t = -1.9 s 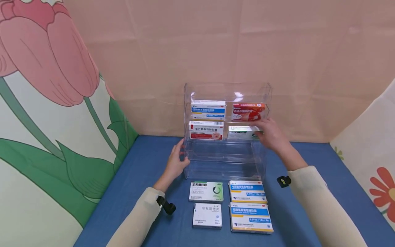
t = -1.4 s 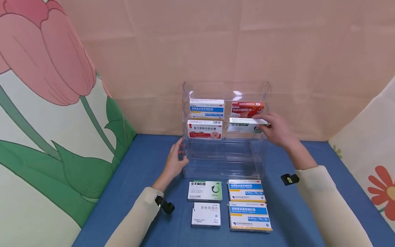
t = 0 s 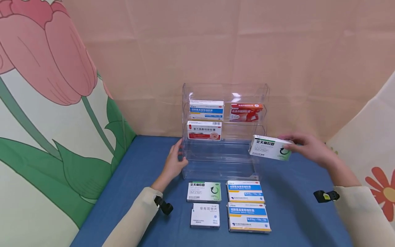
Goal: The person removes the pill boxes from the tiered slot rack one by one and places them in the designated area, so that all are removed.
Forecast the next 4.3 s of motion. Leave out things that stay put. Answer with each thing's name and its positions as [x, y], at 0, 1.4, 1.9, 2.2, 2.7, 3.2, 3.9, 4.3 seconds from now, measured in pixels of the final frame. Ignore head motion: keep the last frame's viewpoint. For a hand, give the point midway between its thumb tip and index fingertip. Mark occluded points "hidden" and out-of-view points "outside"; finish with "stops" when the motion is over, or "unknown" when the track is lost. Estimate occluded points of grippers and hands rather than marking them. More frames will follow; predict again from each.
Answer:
white and green pill box: [271, 148] [281, 174] stops
right hand: [278, 142] [286, 167] [290, 161] [290, 146] [278, 129] [254, 128] [229, 127] [224, 125]

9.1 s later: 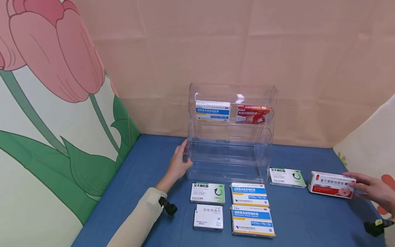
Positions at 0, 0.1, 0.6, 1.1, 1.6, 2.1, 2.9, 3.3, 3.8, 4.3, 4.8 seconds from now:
red pill box: [253, 115] [253, 115] [253, 115] [253, 115] [253, 115] [253, 115] [253, 115] [252, 114] [253, 114] [254, 112] [259, 105]

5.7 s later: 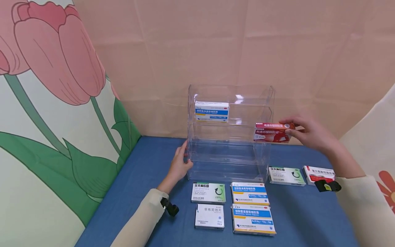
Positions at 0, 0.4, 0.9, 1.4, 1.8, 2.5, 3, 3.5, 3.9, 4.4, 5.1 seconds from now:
red pill box: [272, 132] [282, 148] [292, 174] [298, 192] [298, 201] [290, 200] stops
right hand: [280, 128] [291, 143] [300, 166] [304, 184] [303, 192] [304, 190] [292, 165] [271, 144] [257, 131] [241, 116] [228, 106]

